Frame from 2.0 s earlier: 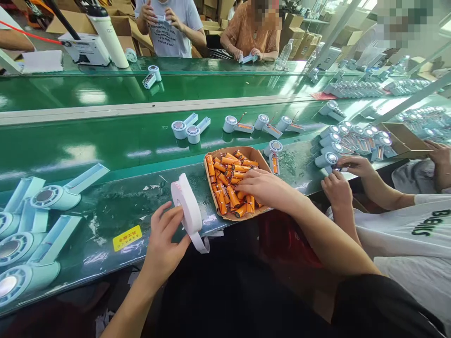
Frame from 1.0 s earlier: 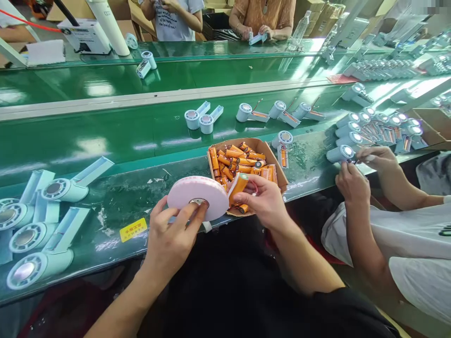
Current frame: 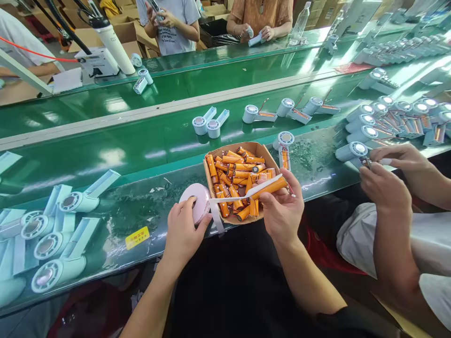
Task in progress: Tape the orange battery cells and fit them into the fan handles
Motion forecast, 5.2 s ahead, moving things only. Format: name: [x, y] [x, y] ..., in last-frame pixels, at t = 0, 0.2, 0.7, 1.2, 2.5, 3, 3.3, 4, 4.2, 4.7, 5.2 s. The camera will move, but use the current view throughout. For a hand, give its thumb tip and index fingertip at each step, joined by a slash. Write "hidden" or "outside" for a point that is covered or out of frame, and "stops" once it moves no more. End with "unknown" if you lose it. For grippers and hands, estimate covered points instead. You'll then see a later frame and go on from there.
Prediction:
white foam tape roll: [195, 204] [189, 206] [214, 222] [216, 232] [159, 204] stops
orange battery cell: [271, 187] [269, 187] [264, 203] [246, 203] [322, 196] [316, 169] [277, 142] [197, 126] [202, 129] [208, 136] [213, 136]
light blue fan housing: [217, 125] [217, 125] [217, 125] [217, 125] [217, 125] [233, 105] [237, 116] [192, 140] [194, 141] [200, 141] [201, 138]
left hand: [205, 215]/[195, 198] [203, 222]/[197, 201] [208, 239]/[226, 231] [206, 249]/[227, 240] [184, 169]/[187, 165] [241, 127]/[243, 119] [219, 141]/[227, 130] [193, 150]/[196, 146] [197, 146]/[199, 145] [207, 139]/[204, 136] [204, 129]/[204, 128]
right hand: [259, 194]/[276, 173] [258, 194]/[279, 172] [250, 206]/[283, 188] [241, 204]/[268, 183] [316, 202]/[334, 187] [313, 179]/[326, 165] [275, 153]/[289, 133] [198, 133]/[199, 125] [204, 135]/[203, 129] [210, 143]/[205, 138] [207, 144]/[206, 144]

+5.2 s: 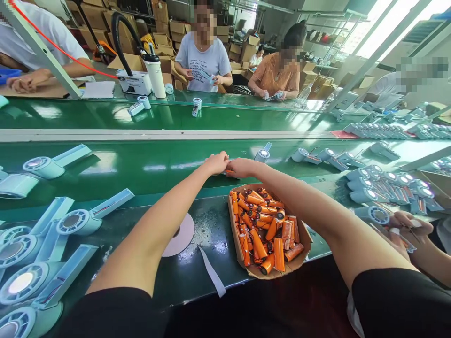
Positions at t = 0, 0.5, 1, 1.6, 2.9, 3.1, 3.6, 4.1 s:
white foam tape roll: [178, 234] [172, 228] [197, 238] [207, 245] [226, 278] [226, 277] [231, 276] [174, 252]
orange battery cell: [255, 169] [291, 171] stops
orange battery cell: hidden hidden hidden hidden [263, 267] [260, 263] [280, 257] [339, 235]
light blue fan housing: [227, 170] [281, 168] stops
left hand: [229, 162]/[227, 159] [172, 256]/[174, 235] [195, 265]/[196, 245] [204, 271]/[208, 252] [207, 301]/[232, 293] [203, 298]/[233, 290] [227, 302]/[242, 290] [184, 281]/[193, 263]
right hand: [228, 176]/[226, 175] [235, 201]/[238, 198] [234, 207]/[232, 195] [251, 225]/[231, 220] [266, 288]/[265, 270] [265, 285]/[259, 269] [278, 268]/[270, 252] [362, 245]/[350, 221]

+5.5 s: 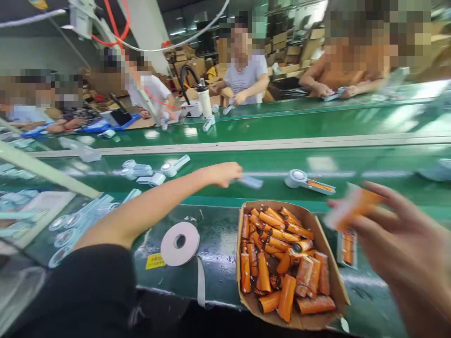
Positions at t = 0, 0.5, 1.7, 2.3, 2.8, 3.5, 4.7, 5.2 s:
white foam tape roll: [180, 243] [180, 243] [180, 243] [182, 247] [189, 238] [221, 281] [202, 228] [205, 221]
orange battery cell: hidden [241, 182] [273, 177] stops
orange battery cell: hidden hidden hidden hidden [293, 271] [237, 304] [319, 252] [317, 263]
light blue fan housing: hidden [223, 185] [258, 181] stops
light blue fan housing: [174, 166] [174, 166] [174, 166] [174, 166] [174, 166] [174, 166] [174, 166] [212, 162]

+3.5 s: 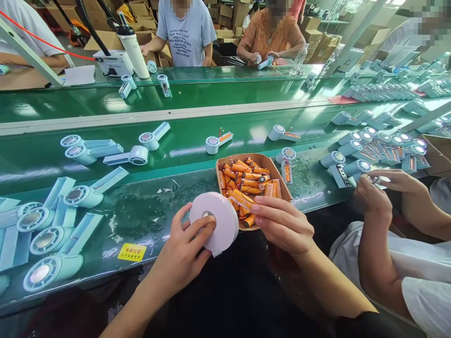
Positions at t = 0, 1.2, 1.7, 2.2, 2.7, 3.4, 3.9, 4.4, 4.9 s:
white foam tape roll: [213, 223] [180, 194] [179, 190] [179, 190] [179, 190] [179, 190] [186, 195] [168, 193] [217, 218]
orange battery cell: [245, 201] [278, 163] [277, 165] [205, 132] [209, 140] [208, 142] [238, 137] stops
orange battery cell: hidden hidden hidden hidden hidden hidden hidden [251, 218] [262, 212]
light blue fan housing: [153, 137] [153, 137] [171, 128] [197, 142] [197, 143] [202, 141] [228, 132] stops
left hand: [205, 239]/[216, 227] [191, 211]/[186, 197] [183, 143]/[178, 140] [195, 151]/[199, 151] [203, 146]/[205, 146] [203, 134]/[203, 131] [186, 214]/[184, 200] [168, 212]/[169, 198] [202, 228]/[216, 222]
right hand: [258, 217]/[252, 225] [282, 169]/[286, 160] [282, 173]/[292, 155] [209, 140]/[207, 133] [213, 145]/[209, 141] [211, 146]/[209, 145] [244, 208]/[238, 189] [248, 223]/[255, 221] [263, 218]/[264, 206]

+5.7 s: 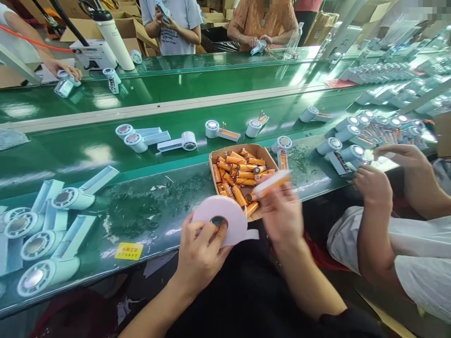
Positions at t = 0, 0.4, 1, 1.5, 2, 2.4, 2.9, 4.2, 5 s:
white foam tape roll: [219, 223] [162, 203] [162, 203] [162, 203] [162, 203] [162, 203] [160, 216] [184, 213] [197, 214]
orange battery cell: [271, 185] [292, 167] [267, 183] [212, 129] [202, 144] [202, 147] hidden [232, 134] [232, 134]
light blue fan housing: [180, 143] [180, 143] [216, 125] [192, 148] [195, 147] [195, 146] [199, 140] [222, 132] [222, 132]
left hand: [226, 237]/[224, 223] [186, 160]/[180, 157] [213, 140]/[212, 136] [193, 151]/[195, 152] [196, 143]/[198, 145] [199, 140]/[201, 142] [185, 193]/[188, 181] [175, 227]/[193, 216] [182, 229]/[200, 219]
right hand: [275, 185]/[277, 178] [288, 173]/[305, 154] [266, 190]/[276, 173] [211, 136]/[213, 127] [204, 150]/[201, 146] [204, 157]/[203, 151] [209, 145]/[207, 147] [230, 165]/[227, 160] [240, 203]/[232, 196]

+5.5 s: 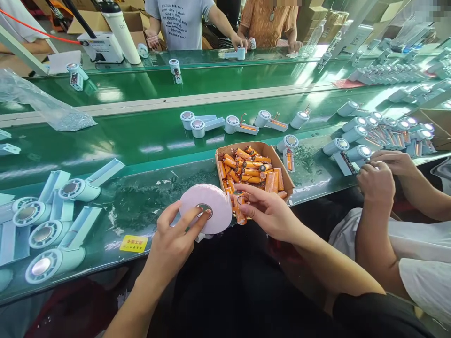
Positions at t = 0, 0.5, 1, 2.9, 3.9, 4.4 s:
white foam tape roll: [205, 209] [203, 208] [206, 209] [165, 196] stops
orange battery cell: [240, 208] [243, 203] [239, 204] [317, 180] [215, 129] [214, 133]
light blue fan housing: [205, 127] [205, 127] [205, 127] [205, 127] [196, 124] [198, 129]
left hand: [190, 222]/[208, 214] [190, 220]/[206, 211] [197, 220]/[209, 215] [202, 159]/[205, 149] [200, 127]/[196, 119] [204, 136]/[200, 130]
right hand: [237, 208]/[229, 187] [238, 205]/[242, 188] [233, 205]/[233, 192] [320, 182]/[325, 174] [210, 133]/[207, 122] [212, 139]/[206, 134]

